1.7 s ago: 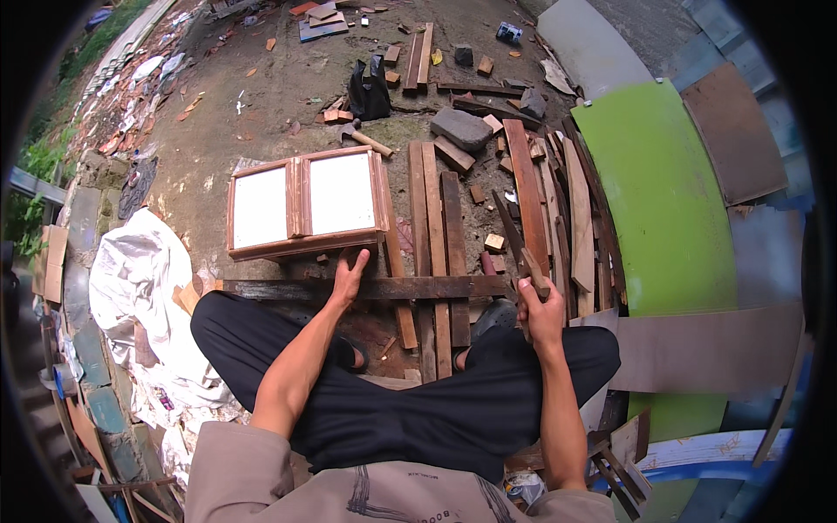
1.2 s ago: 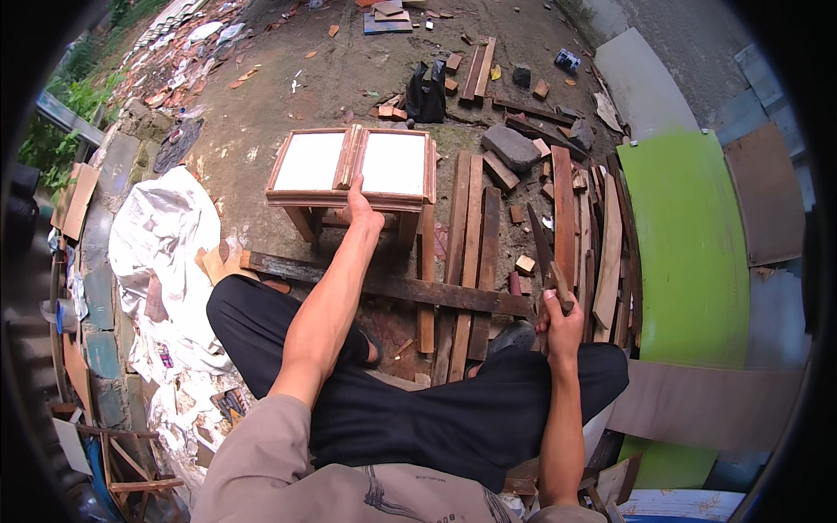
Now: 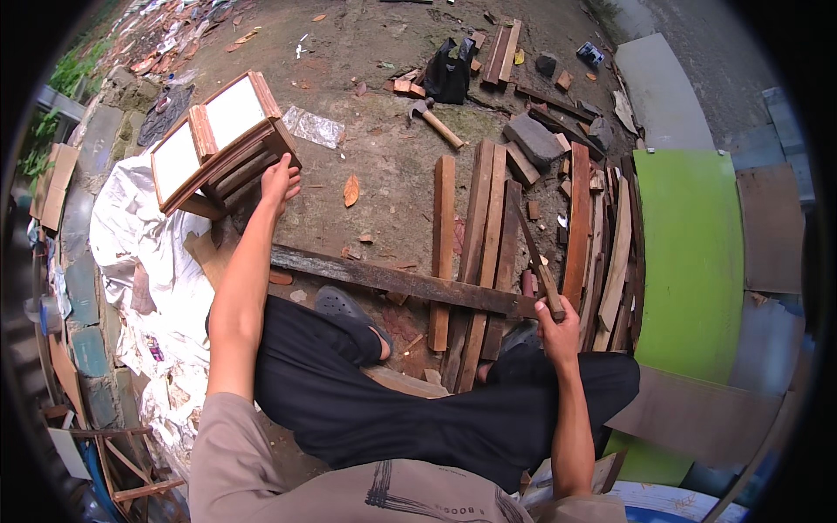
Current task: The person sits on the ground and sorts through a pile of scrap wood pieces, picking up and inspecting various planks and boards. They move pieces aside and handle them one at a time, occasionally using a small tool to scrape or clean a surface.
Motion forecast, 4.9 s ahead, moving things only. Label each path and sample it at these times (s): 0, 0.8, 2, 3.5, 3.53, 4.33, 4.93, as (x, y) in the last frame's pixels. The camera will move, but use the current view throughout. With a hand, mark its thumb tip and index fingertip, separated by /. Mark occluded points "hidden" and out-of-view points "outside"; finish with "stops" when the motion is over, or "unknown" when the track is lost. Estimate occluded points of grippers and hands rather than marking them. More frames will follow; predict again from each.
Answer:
handsaw with wooden handle: (538, 259) (586, 310) (515, 263) stops
long dark weathered plank: (392, 281) (424, 286) (373, 240) (363, 185) (361, 187) (359, 202) (342, 174)
long light brown plank: (489, 259) (489, 259) (489, 259) (470, 257) (464, 258) (460, 258) (456, 236)
left hand: (288, 156)/(288, 167) (392, 293)/(402, 269) (328, 261)/(340, 224) (327, 255)/(310, 214) (327, 254)/(310, 213) (316, 251)/(310, 209) (320, 241)/(299, 201)
right hand: (538, 302)/(540, 304) (583, 346)/(581, 348) (501, 307)/(512, 305) (465, 295)/(476, 288) (462, 295)/(473, 287) (441, 296)/(477, 269) (456, 259)/(470, 241)

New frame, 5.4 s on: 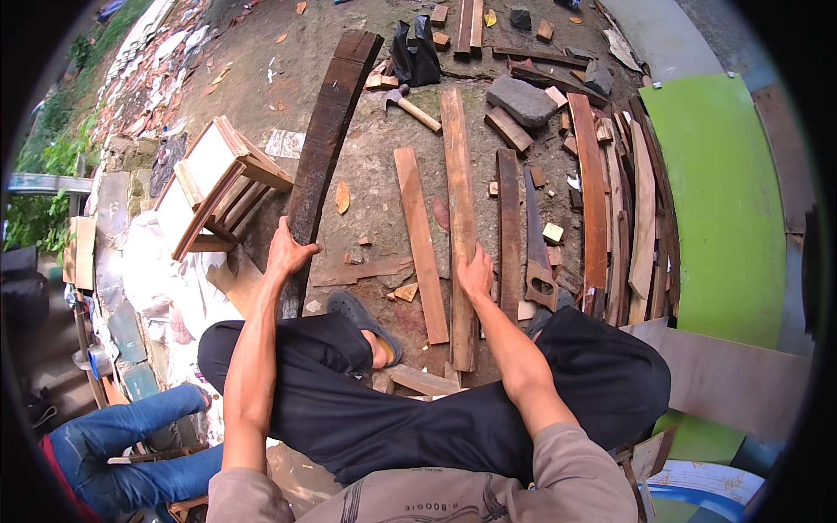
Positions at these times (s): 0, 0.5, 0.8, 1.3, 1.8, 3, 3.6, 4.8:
handsaw with wooden handle: (536, 241) (536, 241) (536, 241) (536, 241) (536, 241) (536, 241) (529, 239) (598, 297)
long dark weathered plank: (314, 177) (330, 199) (348, 203) (377, 215) (406, 245) (377, 256) (382, 259) (396, 244)
short dark brown plank: (510, 235) (510, 235) (510, 235) (510, 235) (507, 237) (422, 240) stops
left hand: (317, 249)/(290, 221) (318, 258)/(296, 222) (321, 261)/(306, 225) (341, 264)/(335, 229) (371, 278)/(368, 248) (362, 271)/(364, 245) (419, 290)/(412, 251) (431, 251)/(440, 219)
right hand: (460, 254)/(482, 241) (444, 279)/(470, 264) (443, 281)/(474, 258) (452, 270)/(483, 248) (492, 295)/(518, 288) (455, 318)/(484, 304) (517, 301)/(531, 285) (606, 353)/(612, 355)

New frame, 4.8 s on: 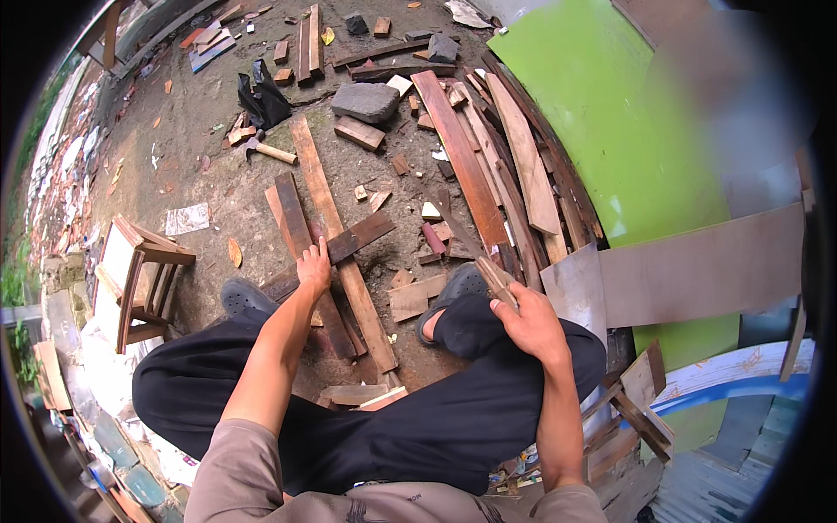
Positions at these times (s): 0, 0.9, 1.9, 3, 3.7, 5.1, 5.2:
handsaw with wooden handle: (471, 248) (407, 271) (391, 274) (394, 284) (391, 274) (376, 254) (375, 252)
left hand: (323, 271)/(320, 239) (369, 267)/(340, 233) (372, 279)/(346, 237) (363, 242)/(339, 242) (370, 248)/(341, 235) (334, 230)/(322, 223) (337, 218)/(328, 221)
right hand: (499, 300)/(510, 299) (428, 297)/(428, 311) (413, 311)/(422, 324) (422, 326)/(434, 348) (413, 316)/(426, 331) (405, 308)/(404, 290) (405, 304)/(407, 286)

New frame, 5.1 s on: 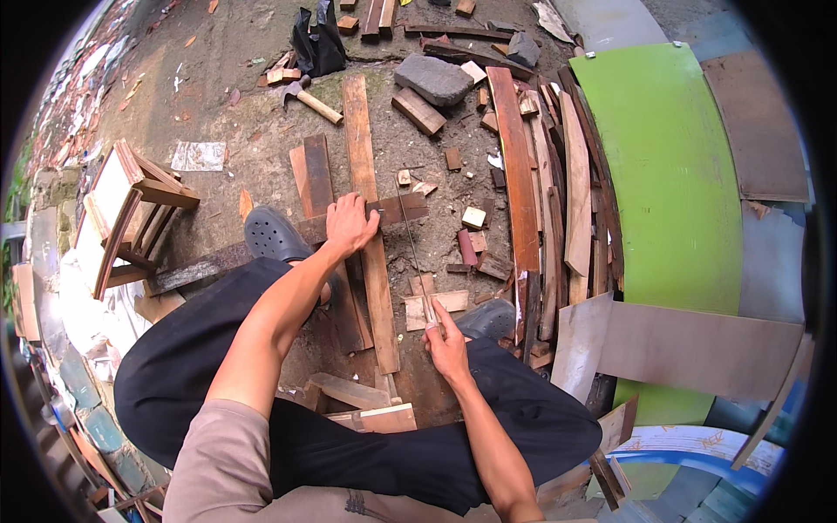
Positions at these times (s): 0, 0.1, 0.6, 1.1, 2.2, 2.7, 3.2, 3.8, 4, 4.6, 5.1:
handsaw with wooden handle: (415, 254) (414, 250) (408, 264) (407, 264) (412, 272) (410, 267) (414, 265) (396, 218) (392, 214) (403, 245) (408, 255)
right hand: (431, 321)/(434, 300) (433, 316)/(438, 296) (430, 335)/(432, 320) (424, 326)/(428, 310) (427, 336)/(433, 321) (432, 335)/(435, 323) (436, 337)/(439, 321) (410, 270)/(414, 256) (407, 266)/(409, 254) (417, 292)/(421, 277) (421, 310)/(426, 297)

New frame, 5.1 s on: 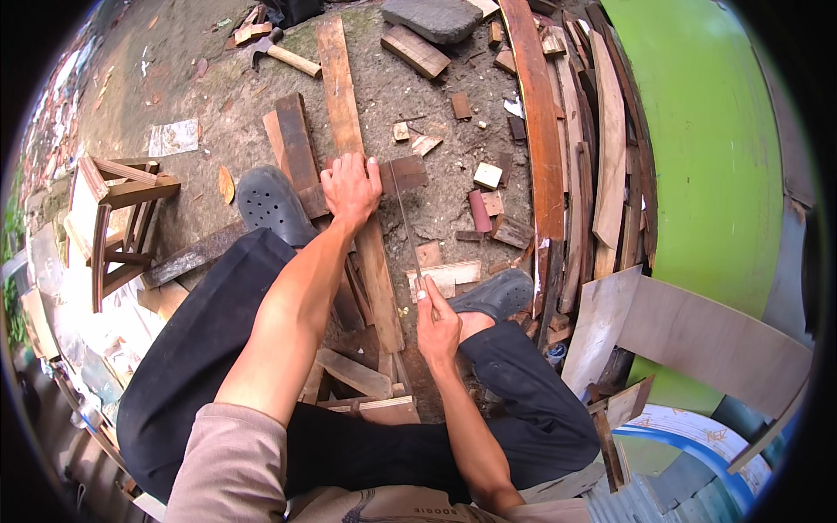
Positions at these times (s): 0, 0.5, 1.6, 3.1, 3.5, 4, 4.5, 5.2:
handsaw with wooden handle: (407, 229) (419, 258) (395, 188) (394, 190) (436, 285) (405, 213) (400, 199) (411, 249)
right hand: (423, 294)/(429, 276) (447, 340)/(452, 324) (409, 235)/(414, 219) (412, 245)/(418, 232) (456, 375)/(460, 360) (425, 266)/(428, 251) (417, 258)/(421, 245) (431, 324)/(436, 309)

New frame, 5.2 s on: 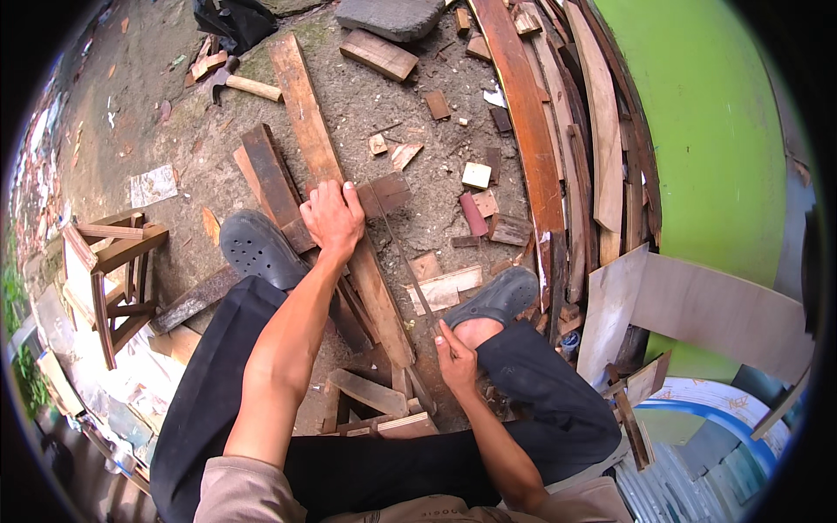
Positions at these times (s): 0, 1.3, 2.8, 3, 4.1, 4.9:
handsaw with wooden handle: (407, 264) (390, 212) (399, 260) (372, 207) (391, 239) (399, 258)
right hand: (437, 338)/(440, 322) (418, 285)/(421, 267) (431, 331)/(434, 315) (409, 283)/(414, 268) (423, 311)/(427, 294) (422, 321)/(428, 304)

